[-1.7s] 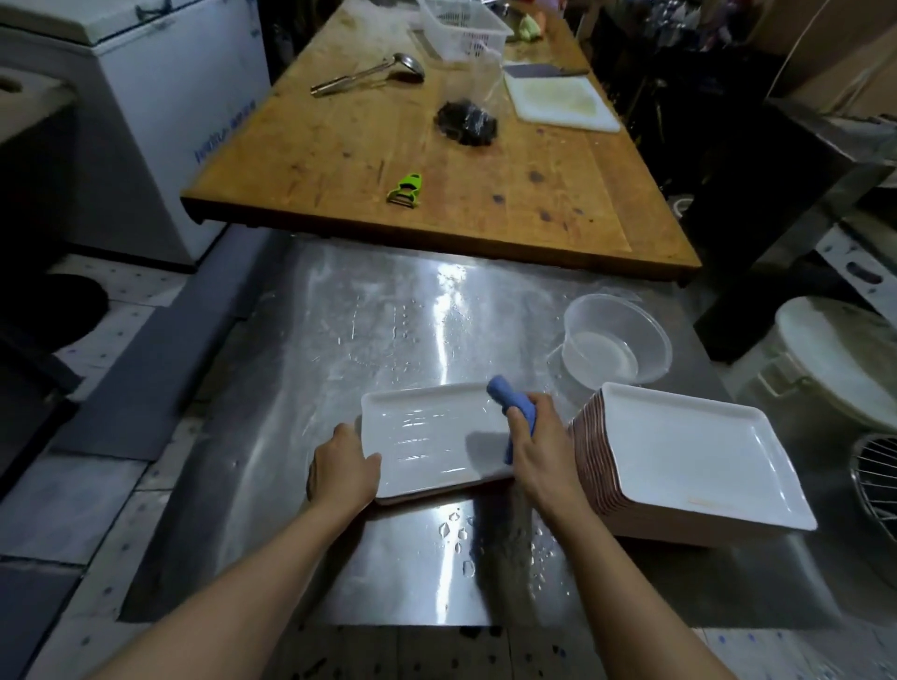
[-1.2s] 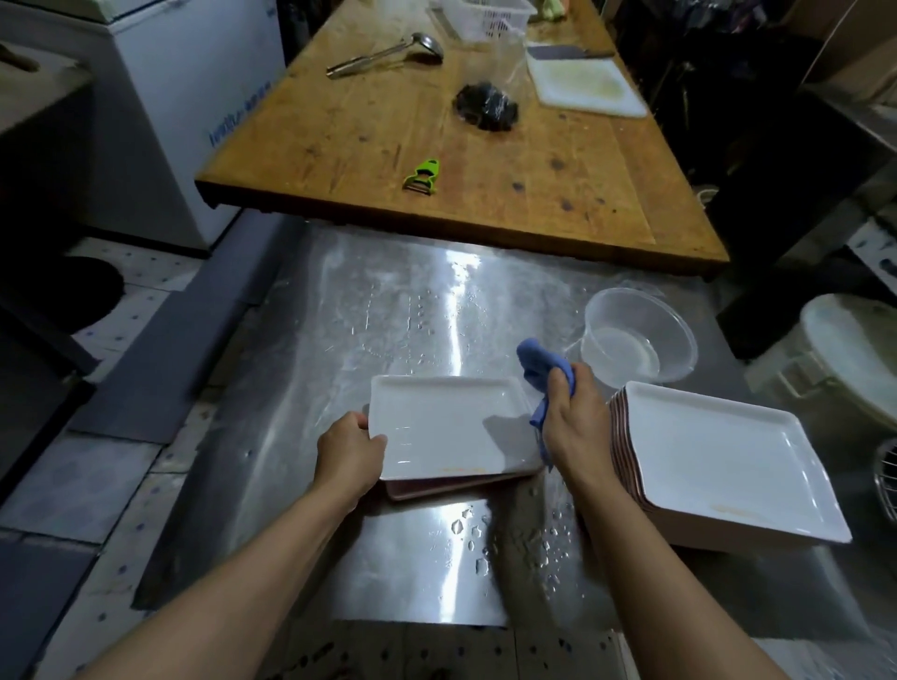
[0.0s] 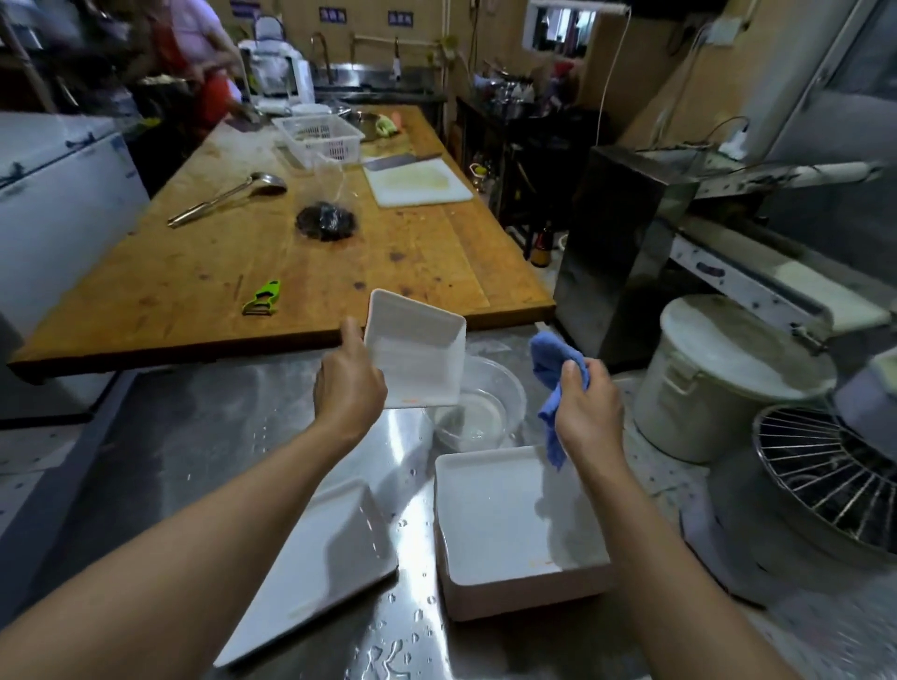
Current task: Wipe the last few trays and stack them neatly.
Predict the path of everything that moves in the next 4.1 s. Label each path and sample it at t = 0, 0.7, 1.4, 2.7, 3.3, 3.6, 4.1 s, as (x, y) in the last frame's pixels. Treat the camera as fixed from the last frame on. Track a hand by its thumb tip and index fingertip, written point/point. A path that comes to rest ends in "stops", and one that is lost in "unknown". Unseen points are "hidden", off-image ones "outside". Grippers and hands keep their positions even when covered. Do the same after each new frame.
blue cloth: (554, 373) (553, 370) (447, 377) (239, 553) (267, 543) (196, 579) (195, 635)
white and red rectangular tray: (415, 351) (448, 337) (328, 404) (249, 584) (261, 577) (262, 578) (268, 575)
left hand: (361, 361)/(353, 339) (393, 346)/(386, 317) (255, 462)/(241, 444) (165, 657)/(169, 603) (184, 631)/(188, 592) (174, 617)/(193, 596) (184, 605)/(195, 595)
right hand: (572, 359)/(561, 361) (571, 355)/(560, 354) (463, 359)/(454, 360) (246, 588)/(243, 540) (274, 564)/(277, 526) (204, 612)/(190, 567) (202, 664)/(202, 661)

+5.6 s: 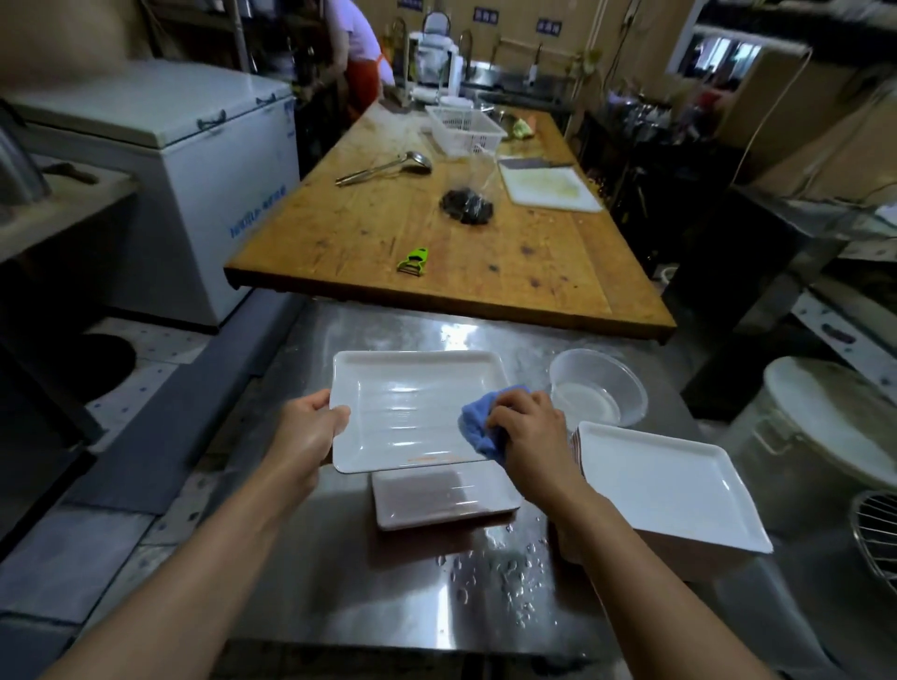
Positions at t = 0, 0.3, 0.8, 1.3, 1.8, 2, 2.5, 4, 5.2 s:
blue cloth: (484, 421) (543, 361) (535, 240) (560, 277) (552, 334) (568, 331) (516, 312) (462, 374) (671, 415)
white and red rectangular tray: (421, 409) (432, 390) (433, 355) (466, 363) (475, 358) (489, 363) (501, 404) (479, 363) (531, 373)
left hand: (345, 418)/(364, 395) (343, 412)/(364, 393) (401, 415)/(425, 414) (441, 445)/(466, 450) (493, 444)/(534, 473) (473, 396)/(493, 424) (482, 370)/(495, 344) (412, 339)/(431, 333) (475, 355)/(492, 338)
right hand: (502, 439)/(491, 435) (567, 375)/(550, 362) (542, 278)/(543, 216) (596, 233)/(557, 232) (571, 277)/(551, 316) (584, 268)/(564, 309) (519, 292)/(537, 315) (450, 423)/(436, 368) (696, 392)/(674, 397)

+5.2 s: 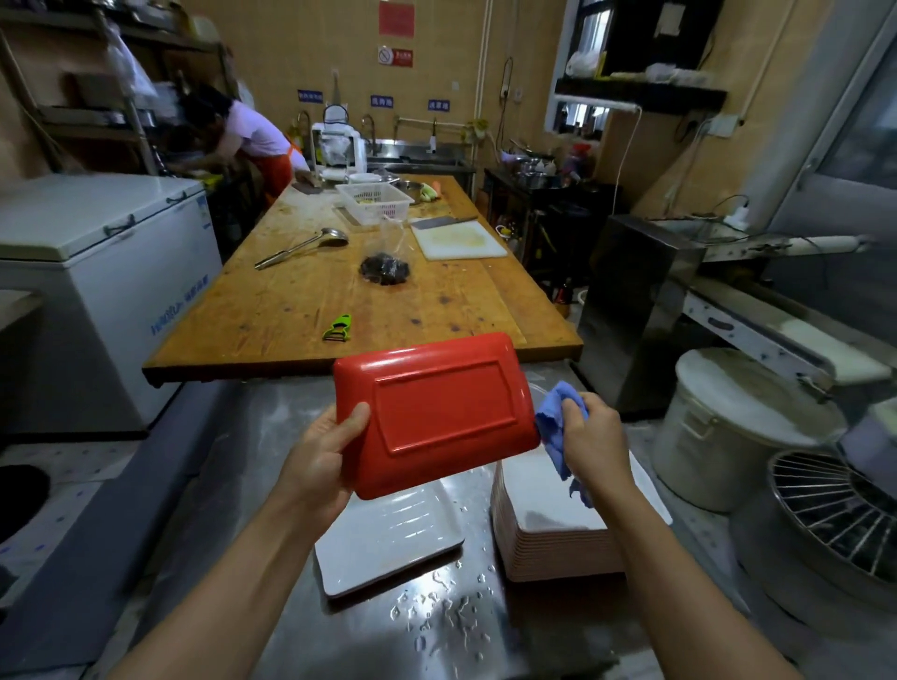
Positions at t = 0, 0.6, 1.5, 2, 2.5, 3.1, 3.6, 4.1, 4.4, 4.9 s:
blue cloth: (558, 423) (715, 497) (705, 517) (666, 489) (534, 467) (417, 511) (409, 494) (326, 525) (344, 559) (411, 549)
white and red rectangular tray: (437, 412) (594, 453) (579, 484) (572, 485) (593, 483) stops
left hand: (372, 406)/(390, 389) (552, 463)/(567, 453) (485, 525)/(515, 517) (499, 501)/(528, 494) (385, 507)/(363, 475) (323, 567)/(317, 550) (322, 568)/(318, 546) (322, 560)/(314, 546) (310, 562)/(316, 548) (330, 567)/(323, 545)
right hand: (571, 400)/(557, 408) (669, 432)/(674, 457) (689, 486)/(685, 512) (662, 441)/(655, 465) (535, 419)/(521, 440) (421, 503)/(423, 496) (412, 485)/(413, 487) (333, 539)/(321, 515) (352, 563)/(339, 564) (419, 558)/(406, 554)

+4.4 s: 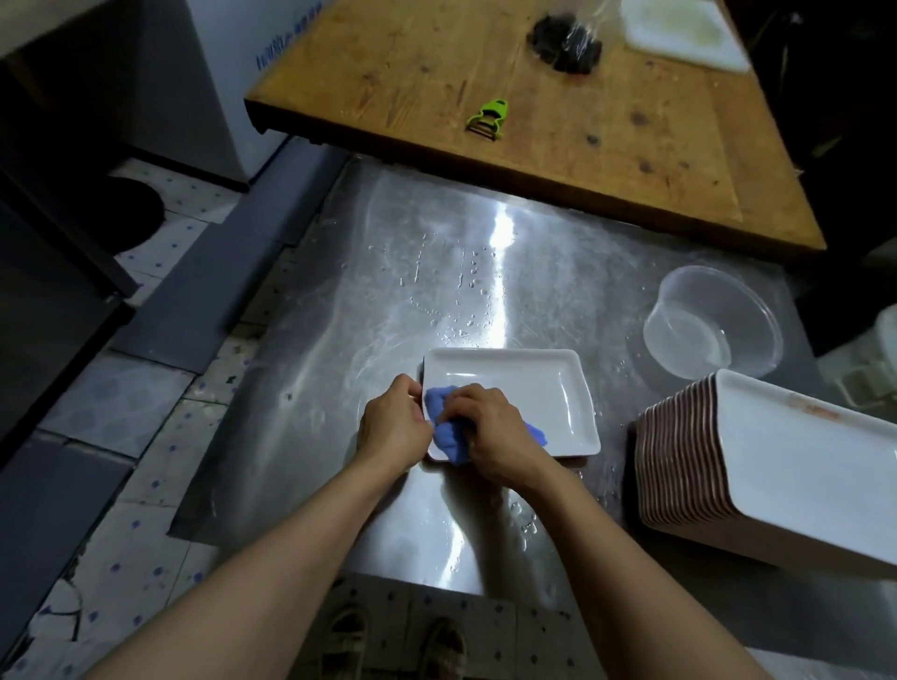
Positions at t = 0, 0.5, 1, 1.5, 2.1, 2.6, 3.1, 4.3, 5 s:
blue cloth: (451, 425) (529, 442) (527, 389) (534, 431) (598, 417) (621, 417) (729, 366) (712, 230) (734, 306)
white and red rectangular tray: (510, 402) (516, 415) (514, 412) (518, 413) (524, 413) (539, 417) (591, 408) (697, 445) (752, 271)
left hand: (412, 412)/(420, 397) (433, 425)/(429, 398) (429, 426)/(432, 399) (430, 418)/(429, 396) (515, 454)/(505, 427) (478, 471)/(496, 466) (524, 411)/(524, 402) (594, 367)/(617, 360) (602, 243)/(609, 241)
right hand: (461, 435)/(443, 426) (536, 455)/(521, 444) (516, 430)/(520, 373) (547, 457)/(518, 442) (610, 442)/(591, 407) (631, 442)/(621, 411) (760, 380)/(746, 331) (733, 218)/(741, 141) (733, 314)/(792, 227)

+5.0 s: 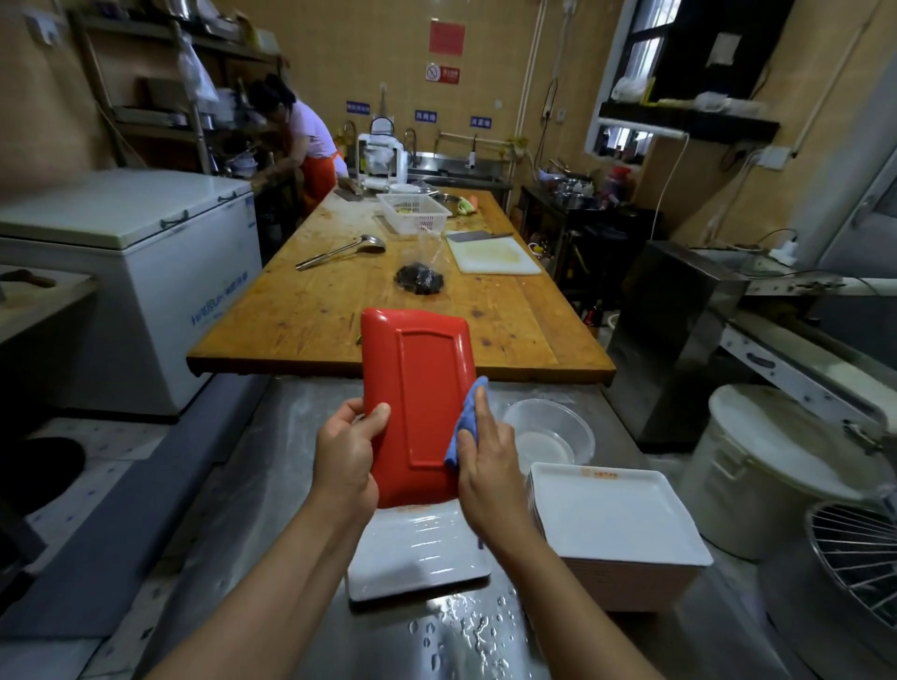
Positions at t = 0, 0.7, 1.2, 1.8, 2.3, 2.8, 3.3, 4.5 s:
blue cloth: (467, 421) (535, 413) (502, 397) (486, 418) (405, 418) (501, 412) (578, 462) (736, 561)
white and red rectangular tray: (418, 407) (442, 411) (429, 435) (421, 429) (444, 440) (427, 453) (478, 463) (626, 512)
left hand: (390, 406)/(384, 405) (331, 347)/(382, 373) (374, 399)/(385, 409) (367, 397)/(385, 409) (367, 409)/(396, 410) (362, 424)/(388, 425) (413, 448)/(431, 442) (527, 520)/(547, 526)
right hand: (465, 424)/(478, 379) (516, 406)/(511, 369) (504, 416)/(491, 384) (477, 458)/(475, 418) (369, 446)/(368, 401) (491, 416)/(499, 388) (578, 423)/(560, 442) (717, 546)/(729, 550)

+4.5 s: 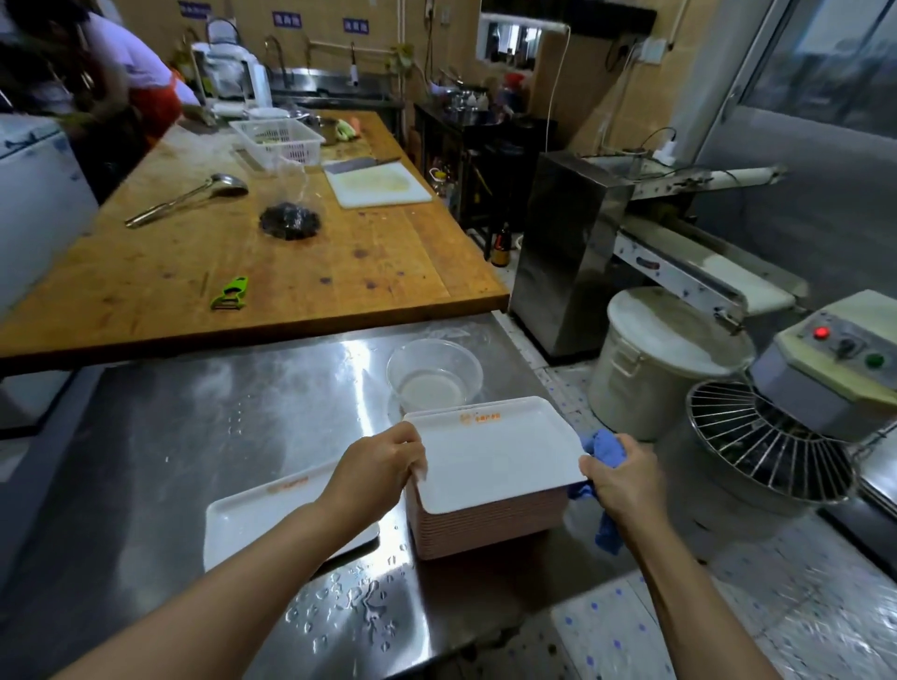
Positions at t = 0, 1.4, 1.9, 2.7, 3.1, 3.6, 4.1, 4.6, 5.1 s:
blue cloth: (603, 474) (344, 465) (332, 486) (422, 374) (477, 366) (485, 355) (480, 356) (396, 344) (287, 396)
white and red rectangular tray: (495, 451) (473, 447) stops
white and red rectangular tray: (280, 524) (280, 524) (269, 523) (303, 390) (363, 329) (392, 313) (381, 318) (296, 363) (218, 422)
left hand: (395, 481)/(411, 486) (211, 563)/(176, 549) (212, 564)/(204, 555) (236, 429)/(242, 413) (308, 351)/(308, 333) (336, 332)/(336, 311) (326, 338)/(324, 320) (248, 415)/(240, 393) (164, 486)/(152, 429)
right hand: (586, 463)/(597, 464) (337, 425)/(317, 424) (329, 468)/(329, 467) (433, 337)/(431, 330) (493, 331)/(491, 323) (501, 324)/(493, 322) (494, 322)/(488, 319) (402, 306)/(406, 299) (300, 400)/(310, 403)

